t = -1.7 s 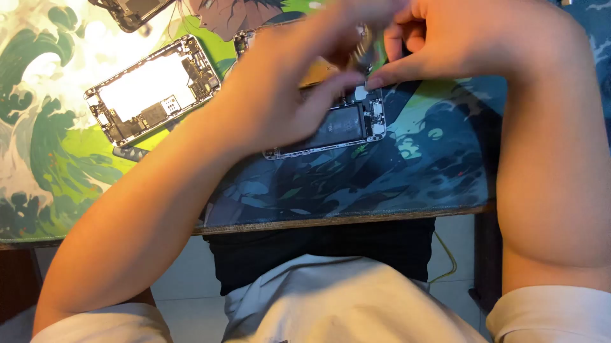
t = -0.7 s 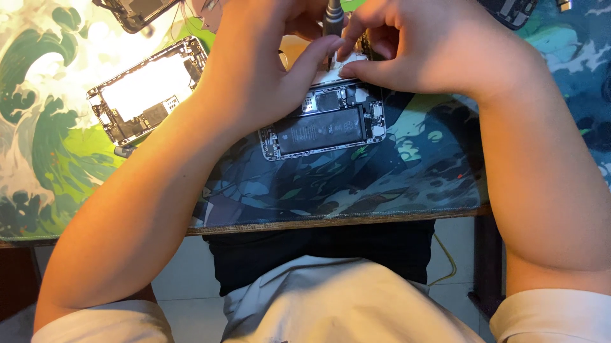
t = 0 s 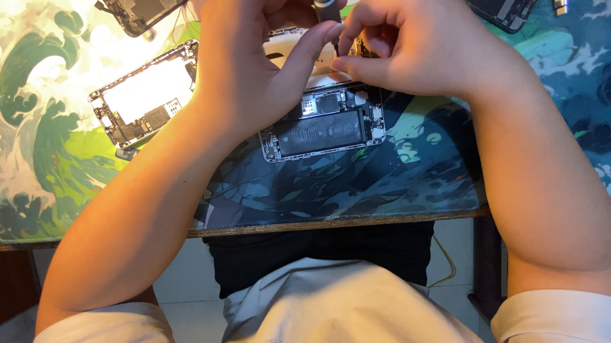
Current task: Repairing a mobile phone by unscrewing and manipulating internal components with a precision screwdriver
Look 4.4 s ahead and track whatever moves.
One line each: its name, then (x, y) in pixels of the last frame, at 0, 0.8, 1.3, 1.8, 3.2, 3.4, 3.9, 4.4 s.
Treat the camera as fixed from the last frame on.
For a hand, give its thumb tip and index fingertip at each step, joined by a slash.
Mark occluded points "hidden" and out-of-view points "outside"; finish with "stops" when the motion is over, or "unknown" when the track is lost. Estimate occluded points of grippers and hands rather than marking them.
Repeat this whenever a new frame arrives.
silver precision screwdriver: (325, 4) (321, 1) (320, 1) (322, 2) (301, 2) (328, 15) (291, 41) (299, 46)
left hand: (333, 32)/outside (329, 22)/outside (329, 18)/outside (329, 21)/outside outside/(250, 10) (334, 40)/(314, 16) (305, 70)/(281, 9) (313, 74)/(292, 12)
right hand: (340, 71)/(349, 55) (341, 55)/(344, 42) (341, 54)/(343, 44) (345, 61)/(347, 45) (367, 84)/(404, 76) (372, 101)/(407, 84) stops

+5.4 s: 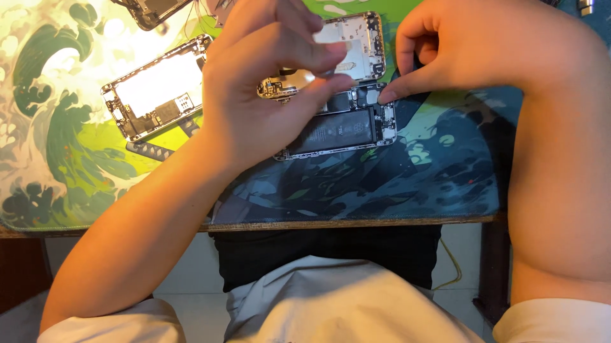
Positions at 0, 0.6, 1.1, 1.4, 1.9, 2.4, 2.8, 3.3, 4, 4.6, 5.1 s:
silver precision screwdriver: (325, 72) (290, 9) (305, 5) (303, 4) (300, 3) (293, 1) (370, 66) (400, 86) hidden hidden hidden
left hand: (348, 71)/(329, 62) (305, 33)/outside (315, 25)/outside (315, 22)/outside (315, 25)/outside (310, 25)/outside (378, 87)/(368, 26) (397, 108)/(418, 59) (444, 108)/(444, 112) (427, 113)/(442, 127) (445, 121)/(436, 131)
right hand: (386, 105)/(417, 81) (385, 101)/(418, 85) (366, 58)/(357, 45) (342, 67)/(345, 49) (331, 64)/(342, 49) (356, 54)/(358, 36) (394, 87)/(408, 78) (413, 80)/(409, 75) (419, 72)/(418, 75) (419, 80)/(411, 77) (419, 78)/(399, 64)

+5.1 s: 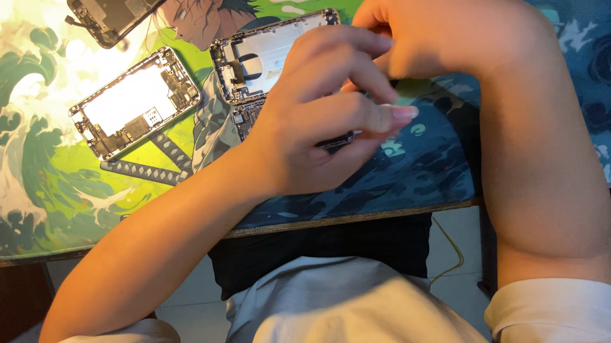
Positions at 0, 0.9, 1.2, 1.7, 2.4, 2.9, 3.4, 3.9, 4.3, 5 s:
silver precision screwdriver: hidden (280, 6) (277, 3) outside outside outside outside (344, 55) (346, 55) (353, 63)
left hand: (398, 112)/(388, 123) (290, 25)/(274, 5) (292, 23)/outside (289, 22)/outside (274, 8)/outside (275, 10)/outside (292, 25)/outside (355, 79)/(347, 22) (357, 78)/(351, 24) (359, 81)/(365, 24)
right hand: (386, 70)/(366, 58) (329, 58)/(336, 40) (311, 67)/(318, 46) (314, 62)/(316, 41) (315, 41)/(315, 32) (313, 42)/(315, 34) (361, 16)/(399, 22) (363, 76)/(379, 76) (365, 75)/(375, 72) (368, 75)/(387, 68)

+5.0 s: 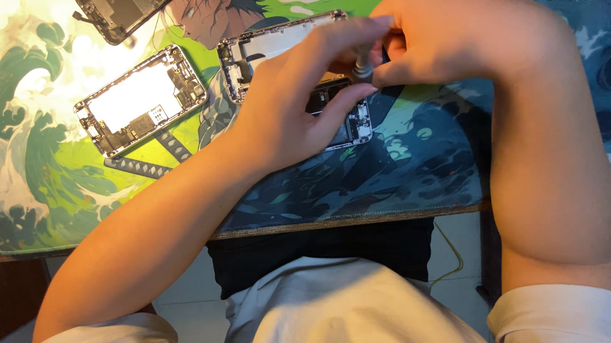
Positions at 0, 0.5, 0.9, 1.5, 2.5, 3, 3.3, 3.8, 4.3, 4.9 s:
silver precision screwdriver: (363, 65) (362, 91) (349, 97) hidden outside outside outside (232, 1) (261, 45) (287, 76)
left hand: (368, 83)/(377, 26) (374, 78)/(399, 77) (387, 89)/(410, 80) (383, 88)/(411, 96) outside outside outside (268, 34)/outside (283, 75)/(247, 6) (281, 86)/(293, 49)
right hand: (375, 77)/(394, 70) (386, 73)/(385, 73) (391, 74)/(394, 74) (381, 96)/(395, 72) (453, 304)/(411, 292) unknown

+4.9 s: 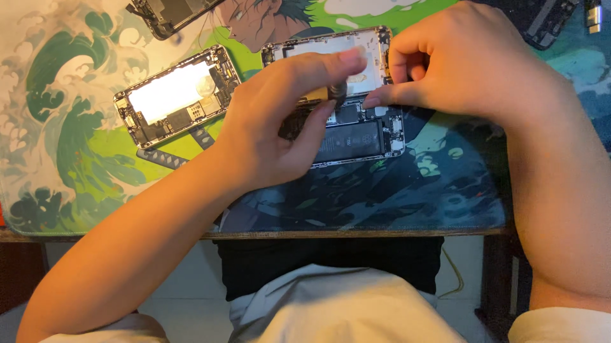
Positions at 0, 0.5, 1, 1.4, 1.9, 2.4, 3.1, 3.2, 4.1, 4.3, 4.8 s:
silver precision screwdriver: (337, 88) (341, 99) (337, 80) (333, 70) (331, 66) (331, 66) (329, 62) (326, 60) (357, 64) (366, 75) (367, 74)
left hand: (327, 97)/(350, 63) (309, 111)/(361, 68) (337, 103)/(345, 52) (339, 96)/(339, 38) (337, 91)/(335, 31) (337, 91)/(337, 33) (337, 90)/(330, 27) (334, 89)/(327, 25) (365, 91)/(355, 32) (369, 101)/(375, 41) (365, 97)/(377, 40)
right hand: (373, 103)/(413, 87) (368, 103)/(414, 90) (371, 103)/(411, 91) (374, 101)/(411, 91) (373, 99)/(413, 90) (372, 98)/(414, 91) (374, 98)/(413, 91) (373, 98)/(413, 91) (392, 95)/(399, 88) (392, 102)/(400, 98) (384, 108)/(401, 108)

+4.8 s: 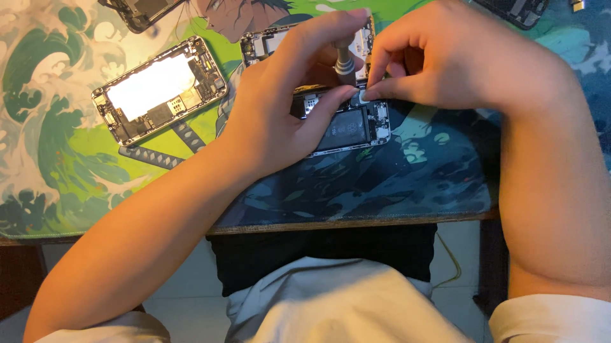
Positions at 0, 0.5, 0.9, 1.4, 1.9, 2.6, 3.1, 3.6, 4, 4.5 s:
silver precision screwdriver: (345, 61) (337, 55) (331, 50) (321, 42) (352, 65) (357, 84) (361, 98) (326, 42) (314, 39) (321, 43)
left hand: (346, 85)/(351, 24) (312, 123)/(375, 77) (339, 107)/(384, 69) (338, 80)/(308, 8) (359, 93)/(356, 30) (319, 111)/(395, 82) (352, 98)/(393, 65) (342, 76)/(314, 7) (338, 75)/(294, 7) (342, 81)/(307, 7)
right hand: (368, 97)/(386, 96) (373, 96)/(388, 96) (373, 95)/(389, 97) (358, 100)/(358, 96) (382, 77)/(383, 64) (378, 87)/(395, 93) (376, 88)/(408, 88) (369, 95)/(364, 91) (359, 99)/(362, 88) (358, 102)/(361, 94)

